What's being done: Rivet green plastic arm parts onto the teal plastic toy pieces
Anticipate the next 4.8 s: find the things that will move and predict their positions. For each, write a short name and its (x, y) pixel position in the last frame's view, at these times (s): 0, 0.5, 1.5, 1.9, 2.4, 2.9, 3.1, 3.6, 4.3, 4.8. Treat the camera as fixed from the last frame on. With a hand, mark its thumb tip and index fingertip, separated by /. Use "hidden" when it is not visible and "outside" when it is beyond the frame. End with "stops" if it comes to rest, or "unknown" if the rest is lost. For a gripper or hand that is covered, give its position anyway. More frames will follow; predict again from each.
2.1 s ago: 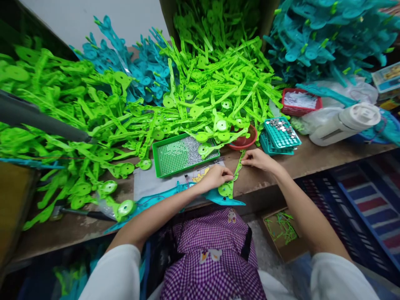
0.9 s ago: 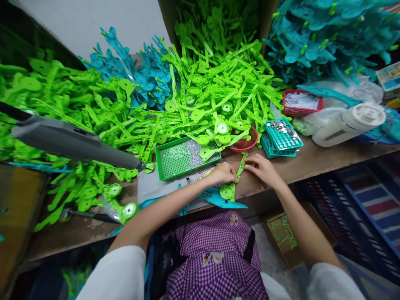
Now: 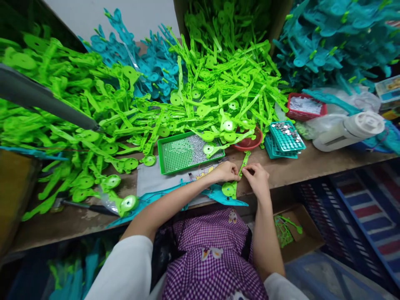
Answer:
left hand: (240, 180)/(237, 177) (240, 180)/(240, 168) (240, 180)/(241, 168) (240, 180)/(240, 169) (239, 179)/(240, 168) (239, 179)/(241, 166) (239, 178)/(243, 168) (239, 177)/(243, 174) (232, 180)/(231, 182) (225, 188)/(235, 185)
right hand: (245, 168)/(244, 170) (245, 167)/(247, 168) (245, 174)/(243, 167) (247, 177)/(245, 170) (244, 175)/(240, 169) (245, 174)/(240, 170) (244, 173)/(240, 169) (248, 172)/(241, 166) (239, 175)/(237, 171) (237, 179)/(236, 171)

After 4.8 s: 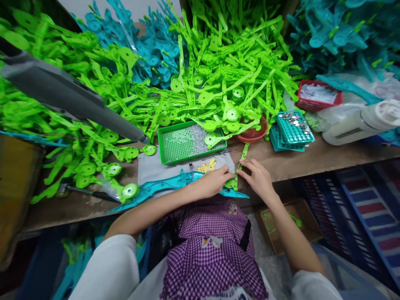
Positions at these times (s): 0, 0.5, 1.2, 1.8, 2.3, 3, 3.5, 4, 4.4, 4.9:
teal plastic bow body: (186, 179) (186, 179) (184, 180) (184, 180) (183, 179) (183, 188) (184, 186) (184, 188) (184, 188) (185, 191)
left hand: (225, 180)/(236, 177) (222, 183)/(229, 180) (223, 181)/(231, 178) (211, 189)/(221, 184) (211, 186)/(217, 185) (207, 177)/(214, 183) (205, 174)/(214, 184) (207, 175)/(213, 184) (206, 174)/(214, 183) (202, 175)/(214, 180)
right hand: (238, 171)/(237, 163) (240, 173)/(238, 162) (234, 176)/(231, 177) (235, 176)/(230, 177) (223, 190)/(219, 182) (224, 190)/(217, 183) (224, 190)/(218, 182) (224, 190)/(216, 182) (223, 190)/(216, 184) (243, 156)/(238, 150)

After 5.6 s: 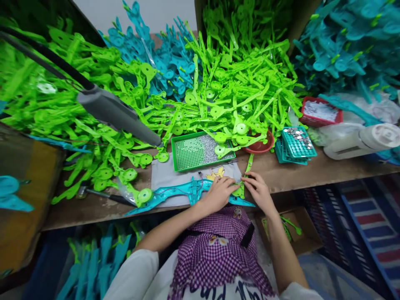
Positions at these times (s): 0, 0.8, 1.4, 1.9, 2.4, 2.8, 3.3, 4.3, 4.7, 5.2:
green ribbed plastic arm half: (246, 176) (241, 175) (243, 175) (243, 174) (237, 176) (235, 176) (223, 174) (137, 194) stops
long green plastic arm: hidden hidden hidden hidden hidden hidden hidden (171, 156) (178, 147) (180, 154)
left hand: (229, 191)/(240, 187) (230, 190)/(239, 187) (231, 190)/(239, 187) (231, 189)/(238, 188) (230, 187)/(238, 190) (221, 193)/(232, 188) (191, 201)/(198, 193) (157, 155)/(156, 144) (158, 156)/(163, 151) (157, 158)/(161, 155)
right hand: (246, 183)/(240, 179) (244, 180)/(242, 171) (242, 183)/(241, 177) (248, 187)/(244, 178) (247, 185)/(245, 179) (246, 182)/(245, 177) (236, 180)/(234, 173) (172, 155)/(172, 154) (168, 119)/(169, 120) (163, 120)/(165, 123)

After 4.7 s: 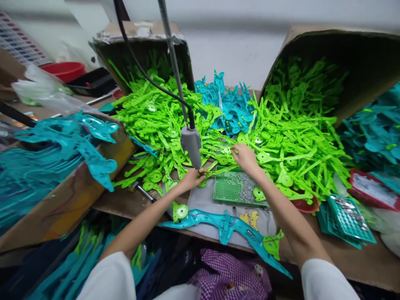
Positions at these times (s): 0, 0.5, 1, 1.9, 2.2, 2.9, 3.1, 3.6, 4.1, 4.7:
green ribbed plastic arm half: (278, 238) (278, 238) (278, 238) (278, 238) (278, 238) (278, 238) (329, 236) (321, 235) (310, 234) (300, 230)
clear plastic blade insert: hidden hidden hidden (251, 162) (286, 188) (320, 243) (313, 238) (305, 237) (304, 237) (300, 238)
long green plastic arm: (216, 172) (216, 179) (210, 178) (213, 174) stops
left hand: (204, 177)/(208, 174) (203, 178)/(207, 177) (199, 183)/(204, 177) (234, 198)/(239, 189) (267, 189)/(271, 183) (283, 243)/(285, 234) (279, 242)/(281, 235) (283, 248)/(282, 238) (284, 251)/(282, 239) (286, 253)/(282, 241)
right hand: (231, 153)/(228, 153) (219, 149)/(217, 151) (216, 150)/(216, 153) (252, 166)/(249, 160) (268, 222)/(266, 212) (309, 244)/(304, 241) (300, 240)/(296, 238) (293, 239)/(290, 238) (297, 234)/(303, 224) (294, 226)/(292, 214)

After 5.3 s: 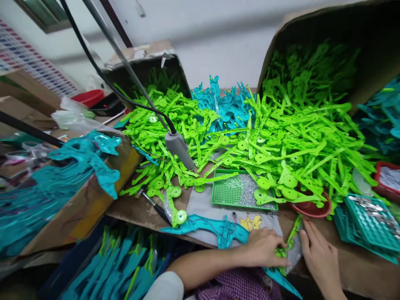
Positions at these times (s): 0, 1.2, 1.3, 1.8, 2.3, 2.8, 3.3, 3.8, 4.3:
green plastic arm cover: hidden hidden hidden hidden (277, 252) (290, 240) (300, 243) (307, 247) (299, 243)
left hand: (295, 269)/(286, 248) (236, 164)/(240, 157) (236, 164)/(238, 159) (227, 158)/(227, 153) (274, 283)/(270, 257) (286, 258)/(286, 253) (294, 257)/(294, 247) (295, 263)/(298, 252) (298, 259)/(302, 254)
right hand: (301, 236)/(302, 220) (313, 242)/(321, 228) (315, 244)/(321, 231) (267, 202)/(263, 194) (291, 235)/(311, 226) (321, 233)/(312, 220) (318, 231)/(307, 217) (326, 242)/(319, 225) (311, 232)/(310, 220)

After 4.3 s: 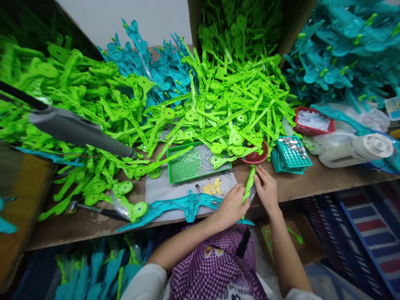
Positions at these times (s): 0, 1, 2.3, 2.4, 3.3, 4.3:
left hand: (248, 199)/(250, 195) (244, 200)/(244, 192) (241, 201)/(239, 194) (242, 200)/(238, 195) (242, 198)/(240, 194) (241, 195)/(239, 193)
right hand: (256, 177)/(255, 168) (253, 172)/(252, 167) (253, 171)/(252, 166) (253, 175)/(253, 167) (253, 173)/(252, 164) (242, 204)/(244, 213)

